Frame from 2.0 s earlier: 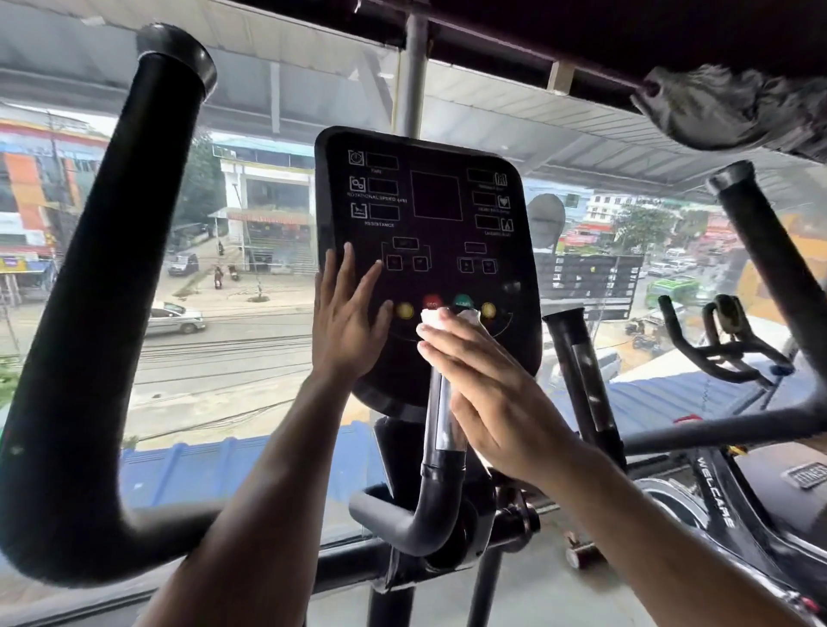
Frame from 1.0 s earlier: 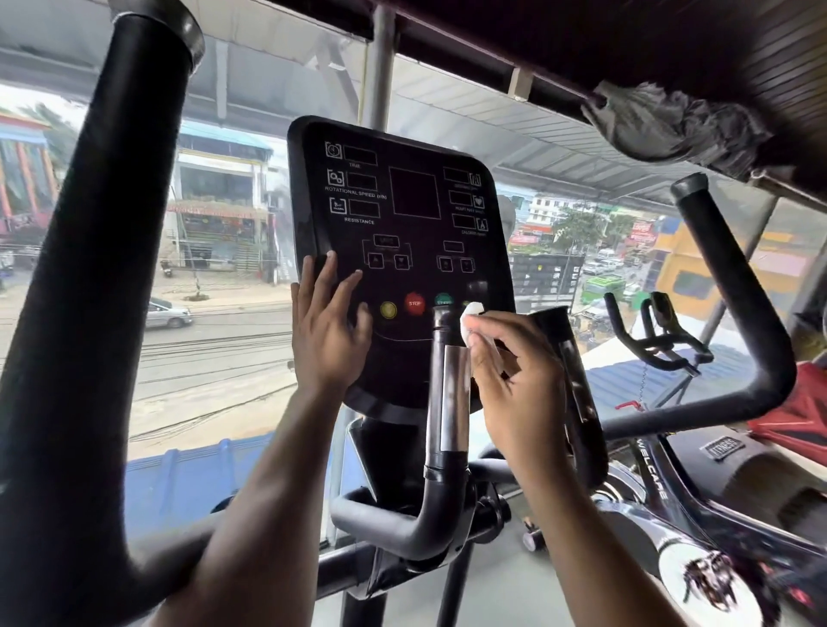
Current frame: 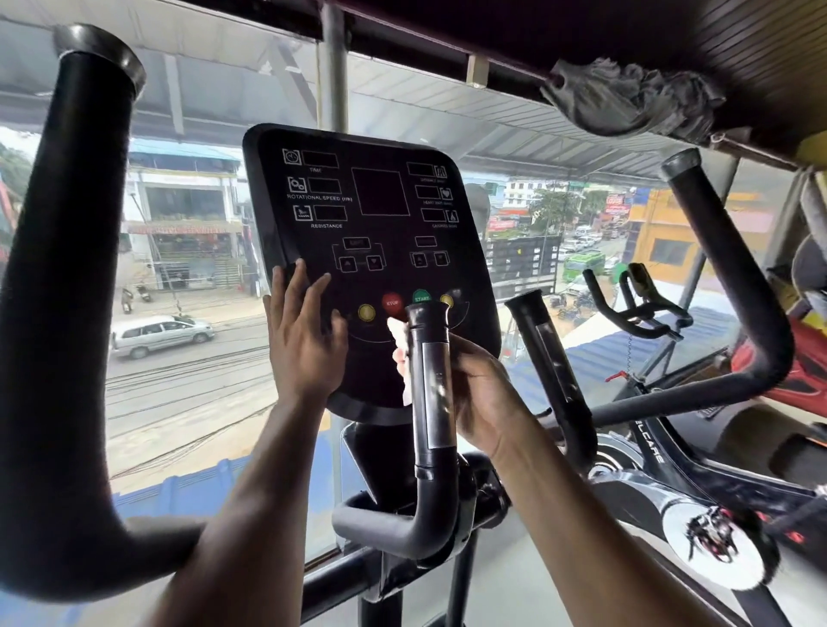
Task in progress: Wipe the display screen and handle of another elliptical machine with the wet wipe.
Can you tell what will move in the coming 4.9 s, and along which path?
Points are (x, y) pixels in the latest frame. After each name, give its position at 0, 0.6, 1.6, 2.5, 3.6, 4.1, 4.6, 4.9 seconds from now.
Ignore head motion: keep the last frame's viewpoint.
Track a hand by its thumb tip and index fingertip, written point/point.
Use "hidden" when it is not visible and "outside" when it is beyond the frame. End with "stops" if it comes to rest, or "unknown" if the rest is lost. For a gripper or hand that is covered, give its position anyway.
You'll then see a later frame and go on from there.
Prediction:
white wet wipe: (402, 352) (440, 304) (446, 299) (401, 324) (409, 469) (415, 344) (430, 428) (432, 416)
left hand: (330, 313)/(322, 279) (331, 314)/(324, 280) (333, 314)/(327, 281) (333, 314)/(330, 284) (331, 314)/(329, 287) (331, 316)/(332, 291) stops
right hand: (426, 346)/(395, 336) (444, 294)/(420, 293) (426, 289)/(418, 290) (407, 340)/(407, 347) (430, 469)/(419, 476) (428, 341)/(424, 334) (439, 427)/(429, 427) (443, 408)/(431, 407)

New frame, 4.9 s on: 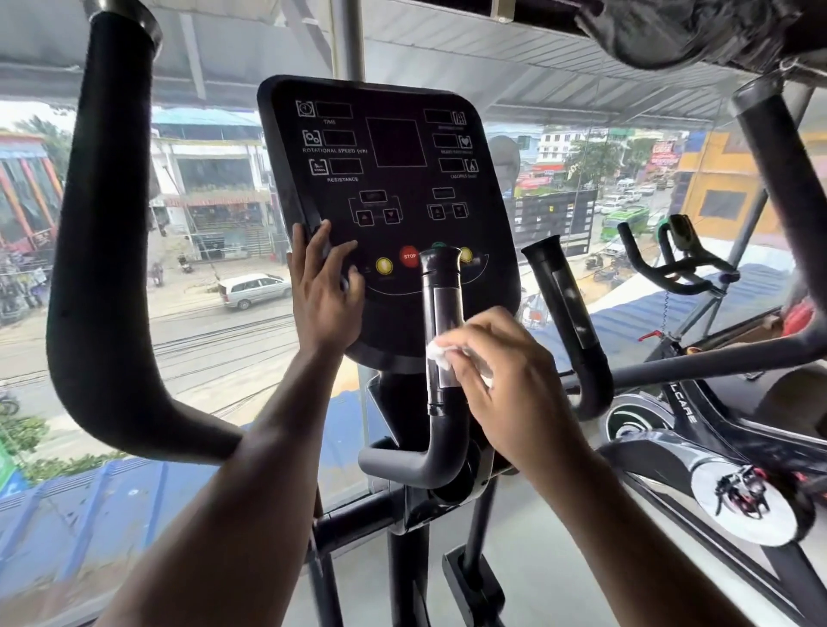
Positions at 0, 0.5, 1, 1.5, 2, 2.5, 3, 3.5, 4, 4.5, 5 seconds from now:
white wet wipe: (443, 354) (457, 372) (480, 314) (467, 301) (468, 297) (446, 342) (419, 274) (416, 313) (480, 411) (468, 449) (471, 444)
left hand: (349, 269)/(352, 247) (352, 266)/(353, 247) (366, 265)/(351, 247) (365, 267)/(348, 248) (367, 268)/(347, 247) (363, 269)/(348, 249) (372, 284)/(350, 258) (372, 284)/(350, 258) (374, 291)/(348, 257) (414, 324)/(413, 280) (371, 291)/(356, 254)
right hand: (453, 347)/(442, 346) (471, 376)/(461, 373) (492, 309)/(498, 292) (466, 320)/(466, 304) (465, 303)/(464, 287) (465, 328)/(461, 322) (442, 286)/(413, 270) (479, 293)/(421, 306) (486, 399)/(458, 379) (485, 455)/(479, 431) (471, 441)/(460, 417)

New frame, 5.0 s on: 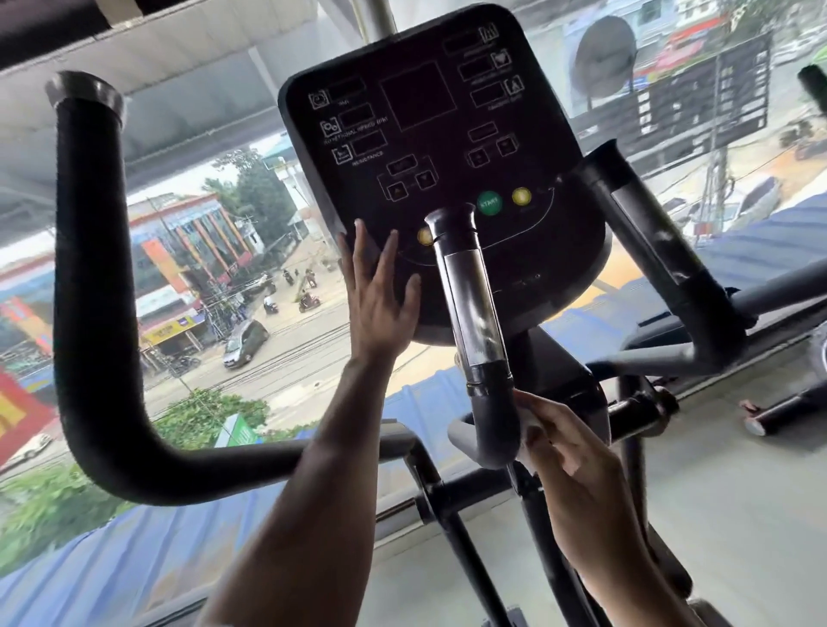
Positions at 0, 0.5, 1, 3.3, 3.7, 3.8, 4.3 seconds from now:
white wet wipe: (526, 424) (516, 407) (521, 437) hidden hidden hidden (522, 413)
right hand: (526, 421)/(510, 395) (528, 430)/(517, 409) (525, 445)/(521, 439) unknown

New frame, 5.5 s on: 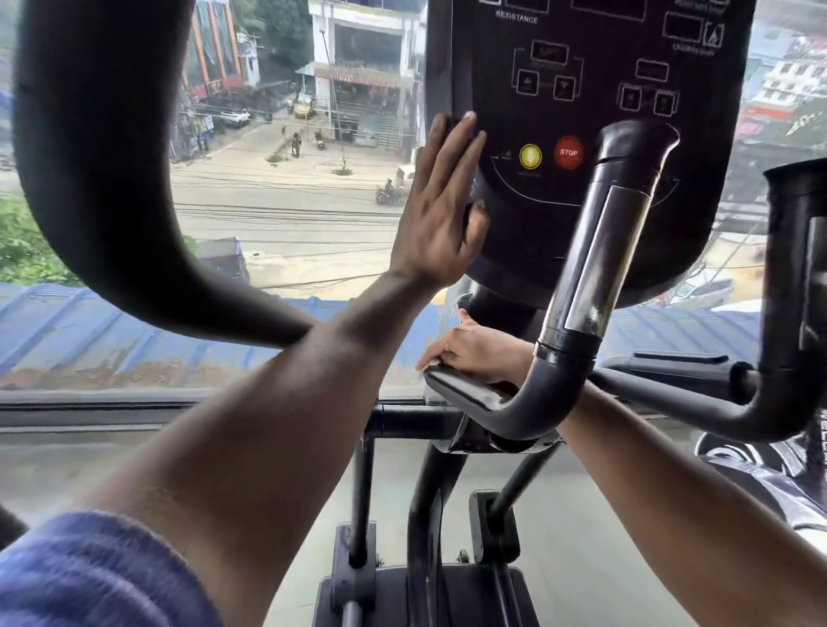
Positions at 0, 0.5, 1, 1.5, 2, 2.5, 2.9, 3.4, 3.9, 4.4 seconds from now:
white wet wipe: hidden hidden hidden (477, 379) (642, 374) (540, 369) (510, 401) (492, 404) (457, 394) (458, 461)
right hand: (445, 343)/(421, 356) (455, 345)/(446, 365) (460, 377)/(444, 380) (531, 401)/(505, 390) (643, 407)/(615, 372) (559, 397)/(543, 357) (524, 439)/(511, 404) (497, 439)/(482, 411) (464, 425)/(450, 410) (461, 468)/(474, 462)

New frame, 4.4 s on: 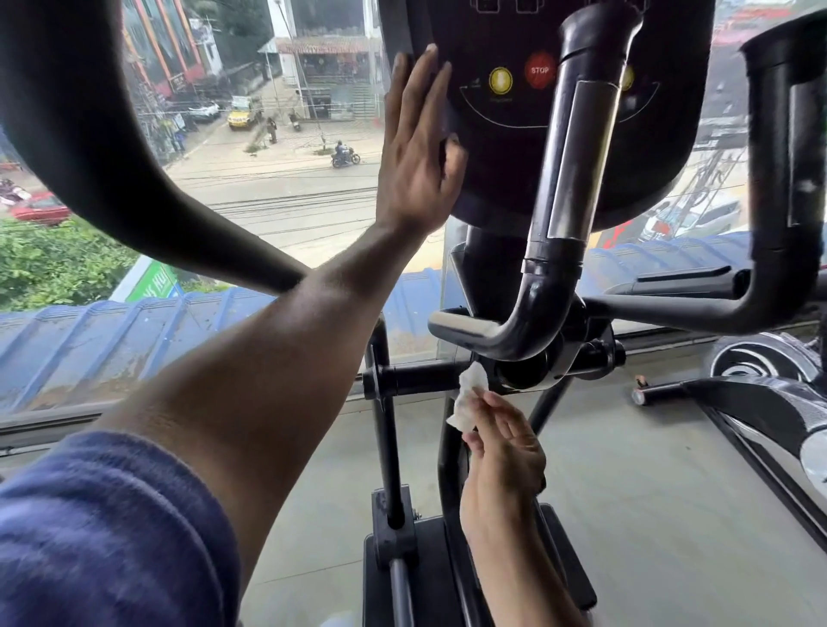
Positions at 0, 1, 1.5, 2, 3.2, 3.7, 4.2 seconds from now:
white wet wipe: (468, 396) (444, 336) (448, 350) (452, 362) (434, 339) (481, 346) (501, 296)
right hand: (471, 402)/(483, 395) (447, 346)/(448, 332) unknown

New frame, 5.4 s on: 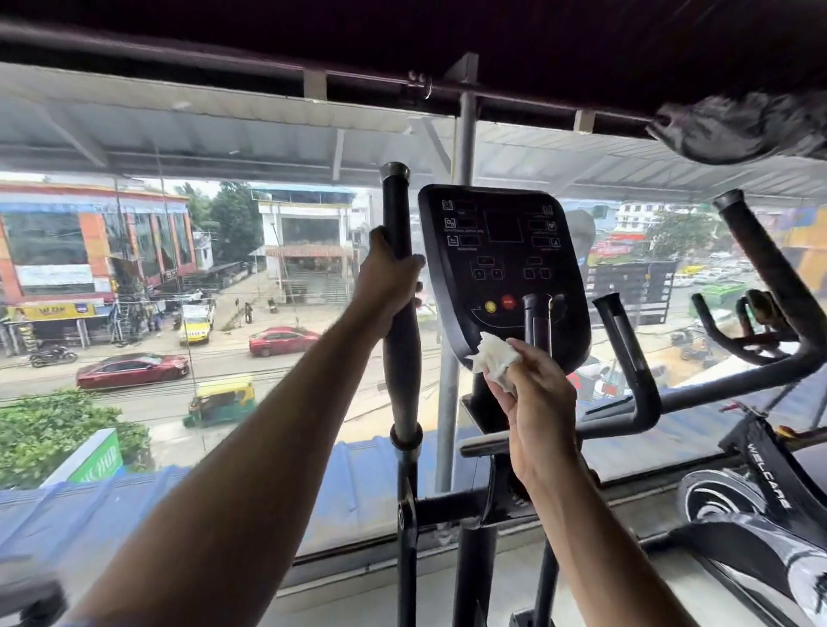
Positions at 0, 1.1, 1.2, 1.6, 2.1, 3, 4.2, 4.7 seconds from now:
white wet wipe: (495, 359) (403, 178) (404, 182) (408, 182) (410, 190) (411, 168) (420, 202) (412, 197)
left hand: (421, 258)/(403, 240) (436, 318)/(402, 247) (436, 324)/(404, 251) (437, 335)/(399, 264) (426, 329)/(393, 273) (415, 327)/(390, 268) (415, 333)/(395, 280) (411, 335)/(393, 283)
right hand: (505, 361)/(505, 340) (428, 185)/(415, 177) (416, 197)/(409, 187) (407, 192)/(402, 182) (435, 201)/(393, 191) (392, 180)/(380, 190) (427, 223)/(420, 209) (417, 208)/(408, 199)

